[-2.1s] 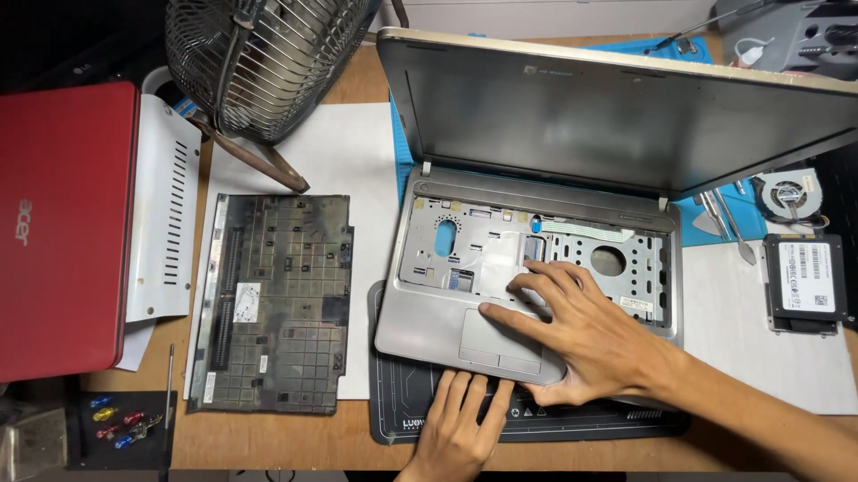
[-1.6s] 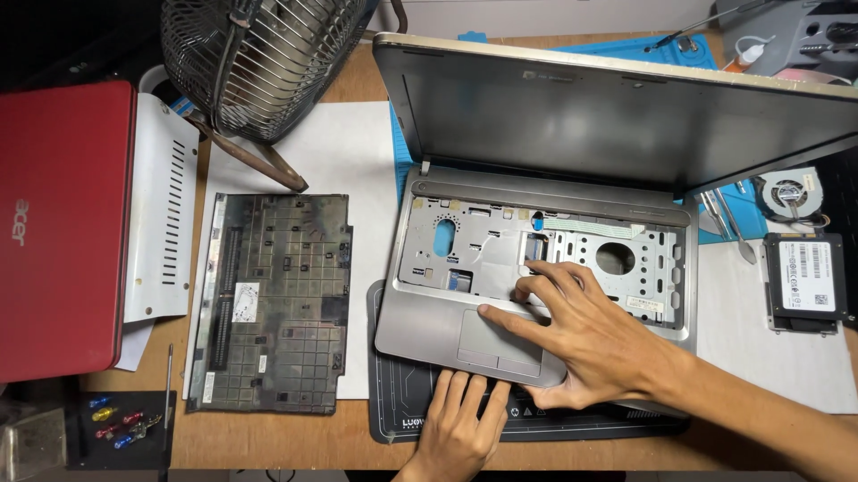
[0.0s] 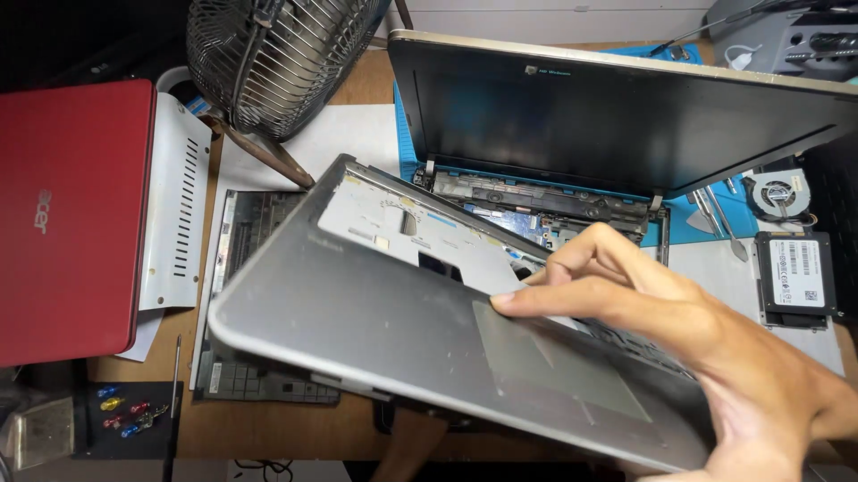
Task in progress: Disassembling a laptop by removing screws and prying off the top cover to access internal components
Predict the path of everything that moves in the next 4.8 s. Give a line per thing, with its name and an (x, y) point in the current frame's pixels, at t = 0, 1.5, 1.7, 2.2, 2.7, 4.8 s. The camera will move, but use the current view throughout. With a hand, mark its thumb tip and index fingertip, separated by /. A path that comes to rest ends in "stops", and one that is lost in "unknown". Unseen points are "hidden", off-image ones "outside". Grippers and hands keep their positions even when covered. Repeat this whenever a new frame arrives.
silver laptop top cover with touchpad: (469, 308) (322, 331) (308, 327) (297, 317) (284, 312) (284, 312)
open laptop with screen and blue motherboard: (539, 208) (539, 208) (539, 208) (539, 208) (539, 208) (540, 157)
left hand: (441, 394)/(445, 371) (212, 351)/(209, 294) (210, 356)/(193, 294) (202, 347)/(190, 289) (395, 339)/(377, 300) (568, 294)/(539, 249)
right hand: outside/(497, 315) (411, 329)/(402, 284) (386, 326)/(386, 282) (351, 332)/(357, 287) (489, 217)/(478, 172) unknown

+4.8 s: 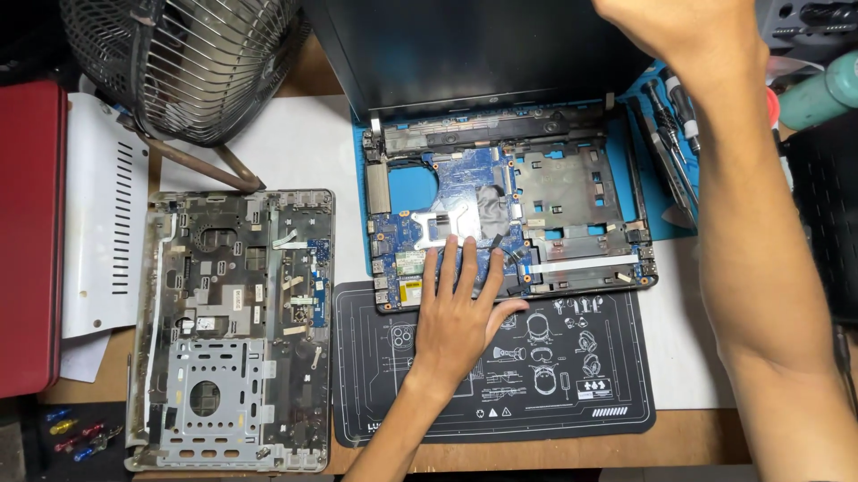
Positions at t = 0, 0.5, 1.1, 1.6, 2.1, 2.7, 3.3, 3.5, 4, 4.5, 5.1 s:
open laptop with screen and blue motherboard: (499, 154) (497, 150) (506, 157) (500, 145) (506, 142) (493, 146) (493, 137) stops
black plastic pry tool: (653, 150) (653, 150) (653, 150) (653, 150) (650, 129) (627, 158) (485, 181) (483, 180) (484, 178) (481, 179) (476, 181)
left hand: (531, 303)/(499, 255) (530, 299)/(499, 254) (523, 222)/(506, 205) (566, 181)/(561, 165) (492, 150)/(493, 144) (424, 160)/(427, 141) (424, 157)/(429, 134) stops

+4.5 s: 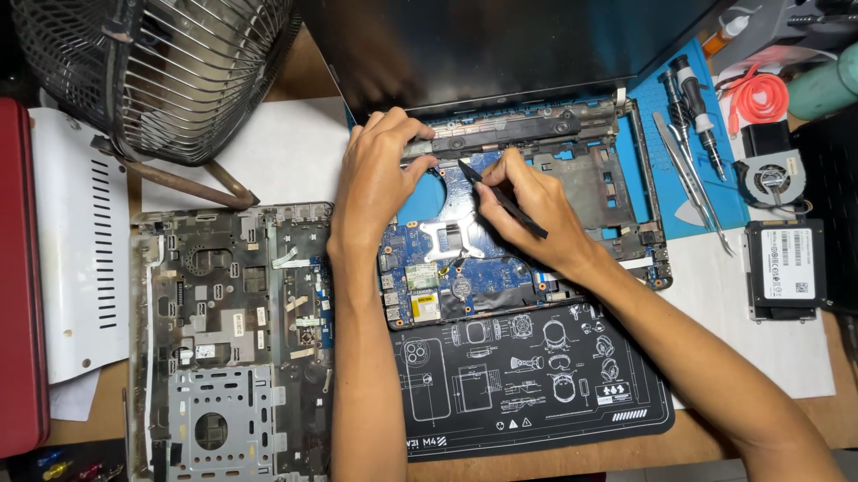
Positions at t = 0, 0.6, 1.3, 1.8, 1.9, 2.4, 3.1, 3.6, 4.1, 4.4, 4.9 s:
black plastic pry tool: (503, 199) (499, 201) (509, 186) (508, 188) (508, 188) (507, 191) (515, 185) (517, 195) stops
black display cable with connector: hidden hidden hidden hidden hidden (428, 159) (410, 210) (445, 169) stops
left hand: (435, 162)/(434, 138) (434, 162)/(434, 137) (427, 161)/(425, 162) (428, 162)/(422, 161) (428, 162)/(422, 161) (427, 165)/(424, 162) (406, 142)/(419, 139) (460, 156)/(440, 142) stops
right hand: (480, 188)/(490, 186) (477, 189)/(487, 190) (489, 175)/(498, 173) (487, 176)/(494, 174) (487, 177)/(494, 175) (485, 176)/(493, 175) (495, 172)/(503, 169) (497, 186)/(501, 180) (493, 188)/(498, 182) stops

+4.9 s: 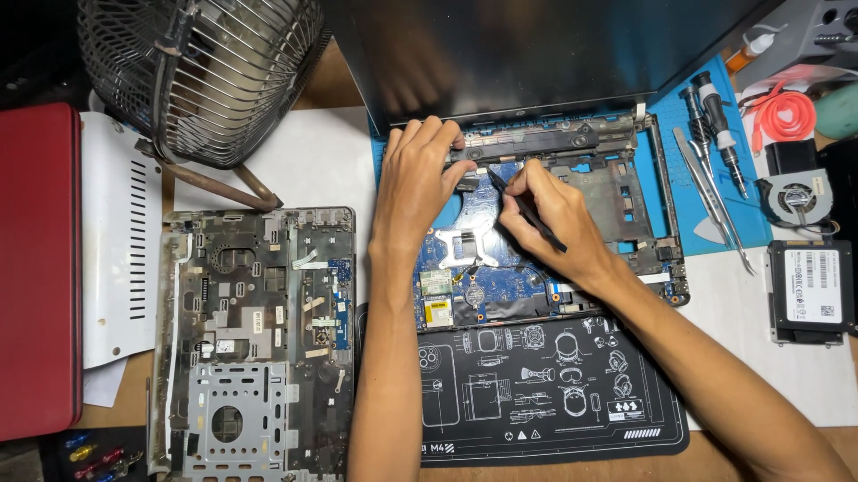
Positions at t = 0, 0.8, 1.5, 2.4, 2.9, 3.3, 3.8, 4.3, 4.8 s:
black plastic pry tool: (527, 210) (530, 201) (528, 201) (526, 208) (587, 141) (616, 153) (675, 183) stops
left hand: (476, 169)/(457, 154) (479, 166)/(476, 162) (476, 159)/(473, 159) (492, 140)/(477, 145) (512, 149)/(496, 163) (552, 168)/(530, 176) (573, 181)/(554, 186) stops
right hand: (505, 200)/(511, 197) (510, 187)/(518, 186) (505, 187)/(513, 184) (502, 189)/(500, 181) (590, 185)/(601, 173) (624, 187)/(629, 173) (715, 167)/(699, 177) (699, 162)/(709, 132) (687, 160)/(703, 139)

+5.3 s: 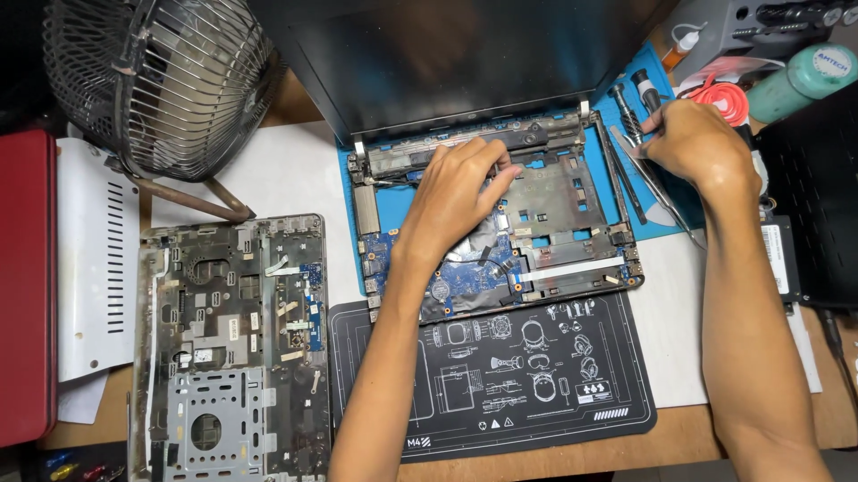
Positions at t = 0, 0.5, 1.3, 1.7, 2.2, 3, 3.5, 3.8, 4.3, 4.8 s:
black precision screwdriver with silver cap: (626, 116) (621, 121) (631, 109) (641, 97) (680, 72) (577, 117) (563, 125) (564, 124) (602, 83) (722, 39)
left hand: (517, 171)/(500, 177) (529, 177)/(515, 178) (532, 179)/(519, 178) (532, 179)/(518, 178) (531, 178)/(517, 178) (534, 166)/(529, 172) (524, 162)/(527, 159) (520, 158)/(525, 155) (455, 137)/(444, 149) (372, 167)/(338, 181)
right hand: (637, 152)/(643, 135) (641, 149)/(639, 146) (642, 135)/(648, 136) (638, 131)/(651, 139) (668, 103)/(682, 98) (543, 151)/(546, 132) (529, 156)/(532, 134) (528, 153)/(531, 131) (580, 88)/(577, 89) (677, 26)/(699, 16)

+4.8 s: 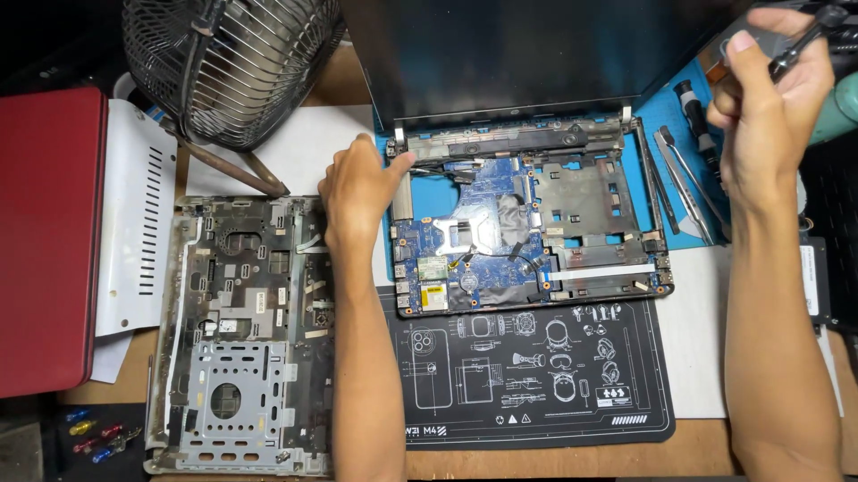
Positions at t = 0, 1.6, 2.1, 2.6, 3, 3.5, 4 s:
open laptop with screen and blue motherboard: (520, 154) (541, 153) stops
black precision screwdriver with silver cap: (794, 48) (815, 71) (819, 45) (801, 63) (460, 157) (413, 172) (404, 189)
left hand: (409, 154)/(373, 166) (434, 128)/(407, 133) (431, 135)/(415, 125) (419, 148)/(418, 135) (395, 194)/(406, 180) (399, 200)/(408, 187) (410, 242)/(395, 209)
right hand: (736, 36)/(759, 27) (739, 72)/(799, 103) (768, 54)/(792, 49) (796, 45)/(772, 46) (442, 179)/(447, 155) (405, 187)/(409, 168) (401, 205)/(403, 166)

